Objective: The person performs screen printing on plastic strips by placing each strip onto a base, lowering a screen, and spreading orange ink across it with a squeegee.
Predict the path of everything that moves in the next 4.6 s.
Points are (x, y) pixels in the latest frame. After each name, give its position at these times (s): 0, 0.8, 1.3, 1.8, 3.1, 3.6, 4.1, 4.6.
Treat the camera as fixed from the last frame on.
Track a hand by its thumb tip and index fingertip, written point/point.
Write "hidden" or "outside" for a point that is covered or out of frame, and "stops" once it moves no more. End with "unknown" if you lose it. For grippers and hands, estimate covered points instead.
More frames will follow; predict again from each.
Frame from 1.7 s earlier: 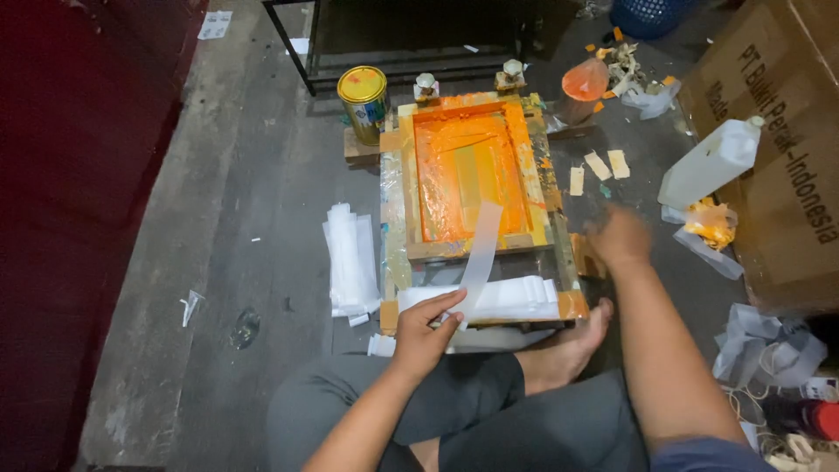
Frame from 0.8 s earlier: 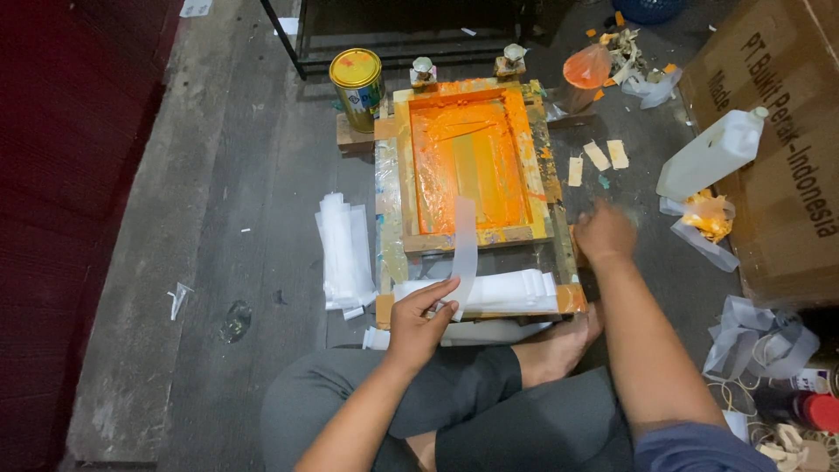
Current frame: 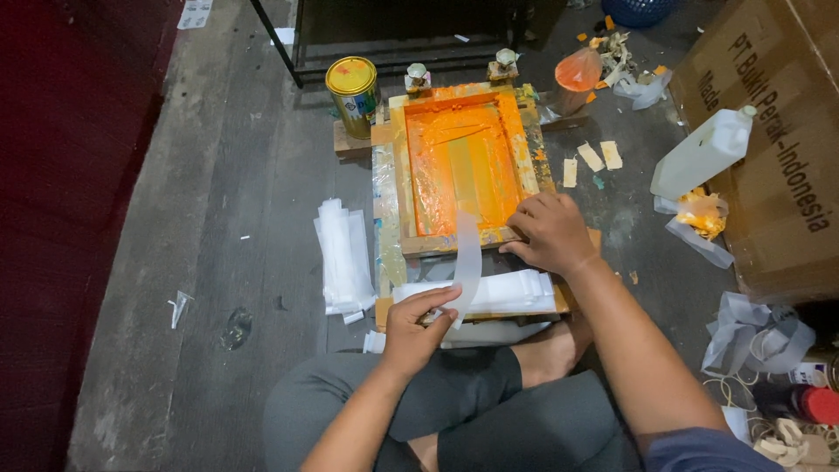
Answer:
translucent plastic strip: (468, 266) (472, 281) (472, 224) (468, 207) (470, 241) (470, 241) (470, 241) hidden
wooden printing screen with orange ink: (463, 168) (468, 133) (479, 123) (485, 124) (473, 153) (467, 158) (462, 163) (463, 165)
small wooden squeegee: (593, 241) (593, 241) (593, 241) (593, 241) hidden (581, 244) (579, 234) (591, 172)
left hand: (456, 312)/(458, 288) (454, 324)/(455, 298) (476, 260)/(462, 233) (474, 245)/(462, 220) (410, 252)/(391, 219) (407, 254)/(390, 225) (406, 254)/(393, 234) (406, 256)/(398, 239)
right hand: (505, 244)/(511, 225) (519, 186)/(534, 169) (537, 183)/(539, 153) (542, 186)/(537, 154) (537, 222)/(530, 206) (576, 230)/(603, 218) (587, 229)/(592, 219) (597, 176)/(624, 170)

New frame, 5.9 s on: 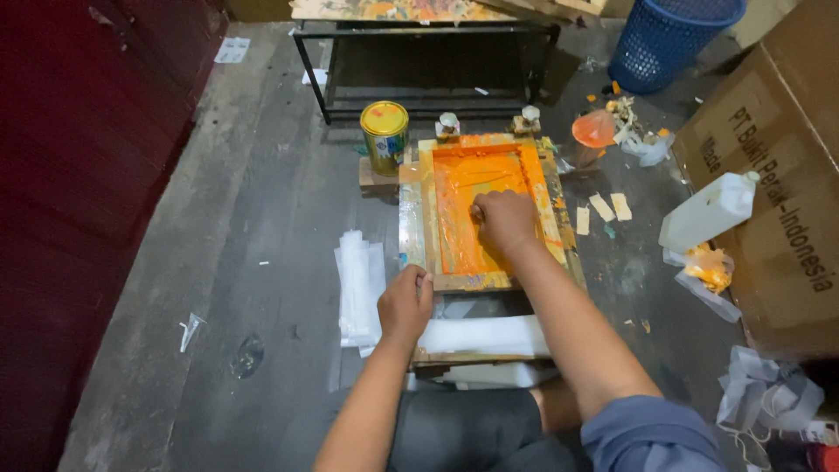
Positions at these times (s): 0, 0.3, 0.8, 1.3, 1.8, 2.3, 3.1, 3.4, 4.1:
small wooden squeegee: (490, 226) (488, 227) (501, 267) (500, 221) (503, 251) (503, 254) (505, 269) (497, 254) (505, 263)
right hand: (481, 218)/(481, 221) (482, 223)/(480, 221) (488, 272)/(491, 278) (497, 220)/(489, 203) (491, 241)/(484, 240) (499, 242)/(489, 238) (492, 266)/(481, 267) (489, 241)/(482, 241) (494, 259)/(499, 266)

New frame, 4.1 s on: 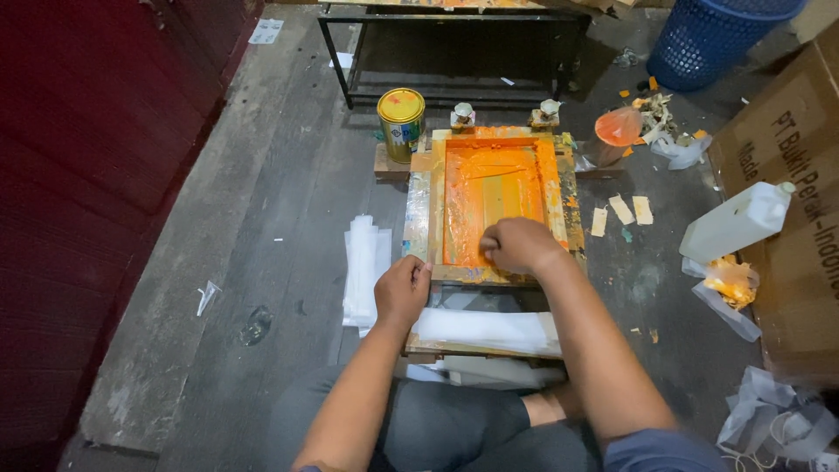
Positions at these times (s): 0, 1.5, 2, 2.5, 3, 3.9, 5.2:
small wooden squeegee: (501, 258) (498, 235) (497, 227) (497, 251) (497, 228) (525, 270) (565, 261)
left hand: (428, 265)/(422, 276) (428, 266)/(422, 278) (428, 266)/(422, 277) (428, 267)/(422, 277) (427, 266)/(422, 278) (429, 269)/(423, 282) (415, 277)/(426, 283)
right hand: (491, 253)/(495, 261) (494, 227)/(489, 229) (495, 233)/(486, 221) (493, 241)/(489, 244) (496, 234)/(488, 224) (530, 283)/(514, 266) (537, 286)/(546, 261)

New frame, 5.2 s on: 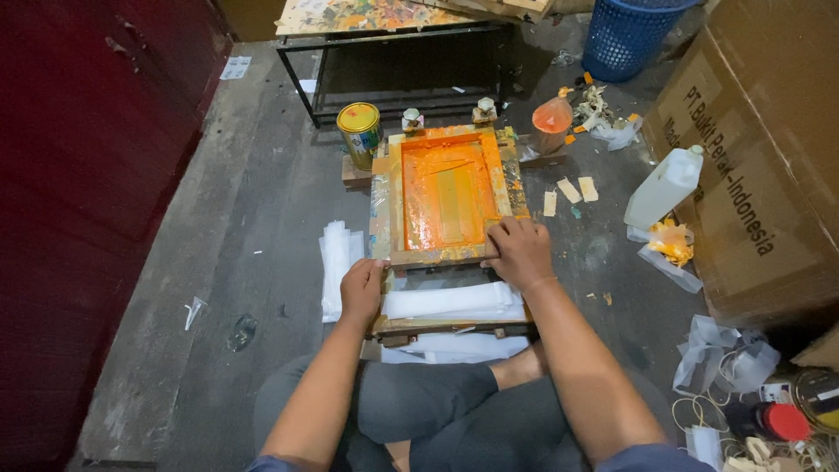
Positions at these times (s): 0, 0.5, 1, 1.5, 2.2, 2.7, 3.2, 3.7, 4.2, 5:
translucent plastic strip: hidden (453, 247) (453, 232) (449, 237) (432, 268) (401, 234) (410, 238) (423, 242) (449, 249) (465, 256)
wooden printing screen with orange ink: (448, 194) (447, 176) (447, 163) (451, 163) (450, 180) (449, 192) (442, 189) stops
small wooden squeegee: (506, 231) (512, 196) (517, 174) (523, 173) (515, 205) (504, 219) (487, 220) stops
left hand: (378, 261)/(389, 266) (386, 255)/(392, 254) (454, 271)/(461, 258) (443, 268)/(450, 257) (384, 291)/(384, 286) (394, 284)/(380, 276) (412, 281)/(405, 268) (424, 290)/(415, 277) (436, 304)/(429, 291) (438, 310)/(430, 303)
right hand: (488, 258)/(492, 234) (490, 228)/(495, 204) (488, 211)/(496, 183) (489, 213)/(498, 185) (490, 240)/(488, 207) (487, 259)/(477, 222) (421, 274)/(418, 260) (429, 262)/(430, 258) (470, 227)/(468, 227) (492, 212)/(484, 213)

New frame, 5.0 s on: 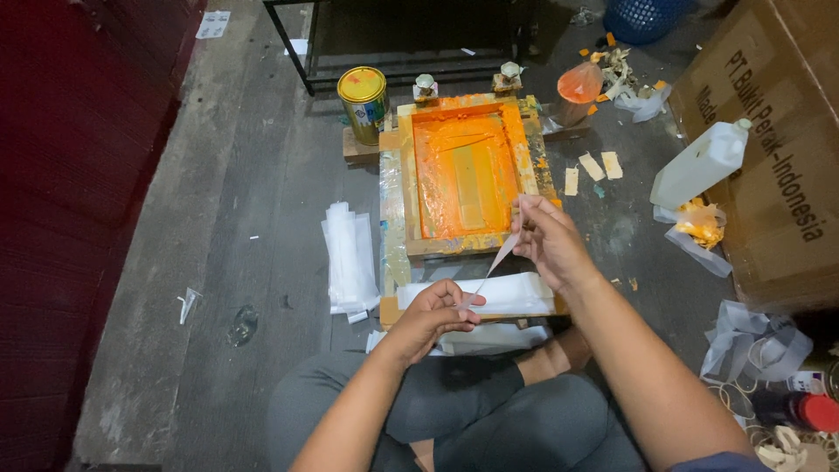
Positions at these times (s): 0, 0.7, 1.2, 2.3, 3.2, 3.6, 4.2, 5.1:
translucent plastic strip: (501, 256) (498, 246) (485, 238) (446, 229) (468, 230) (468, 236) (479, 240) (485, 246)
left hand: (468, 314)/(458, 306) (460, 306)/(464, 283) (456, 298)/(456, 272) (437, 283)/(429, 254) (441, 292)/(442, 260) (436, 304)/(453, 263) (442, 306)/(455, 286) (457, 304)/(454, 289)
right hand: (526, 203)/(515, 202) (528, 204)/(519, 195) (505, 225)/(502, 210) (453, 280)/(443, 254) (468, 261)/(463, 248) (480, 243)/(480, 228) (492, 230)/(489, 227) (488, 228)/(484, 219)

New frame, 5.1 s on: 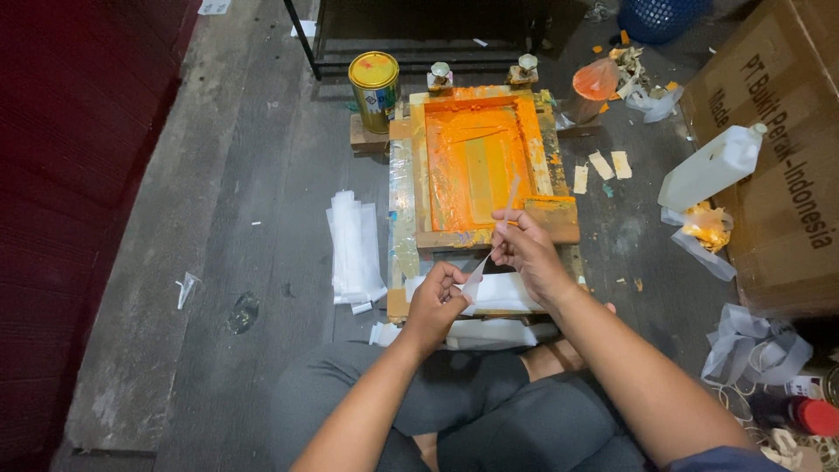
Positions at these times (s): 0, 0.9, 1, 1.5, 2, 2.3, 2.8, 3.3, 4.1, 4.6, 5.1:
translucent plastic strip: (496, 243) (494, 239) (493, 238) (491, 234) (492, 235) (491, 235) (487, 228) (496, 237) (490, 244) (483, 242) (430, 214)
left hand: (465, 300)/(462, 285) (481, 301)/(460, 285) (482, 299)/(460, 285) (478, 294)/(463, 278) (467, 292)/(470, 277) (466, 293)/(468, 274) (461, 288)/(465, 269) (463, 293)/(470, 275) (454, 297)/(465, 278) (446, 291)/(456, 274) (400, 278)/(408, 253)
right hand: (501, 224)/(495, 215) (504, 226)/(489, 210) (504, 226)/(488, 212) (502, 222)/(485, 223) (499, 225)/(489, 228) (494, 232)/(488, 225) (486, 248)/(483, 227) (515, 224)/(513, 210) (529, 212)/(533, 198) (526, 208)/(531, 197) (474, 177)/(479, 170)

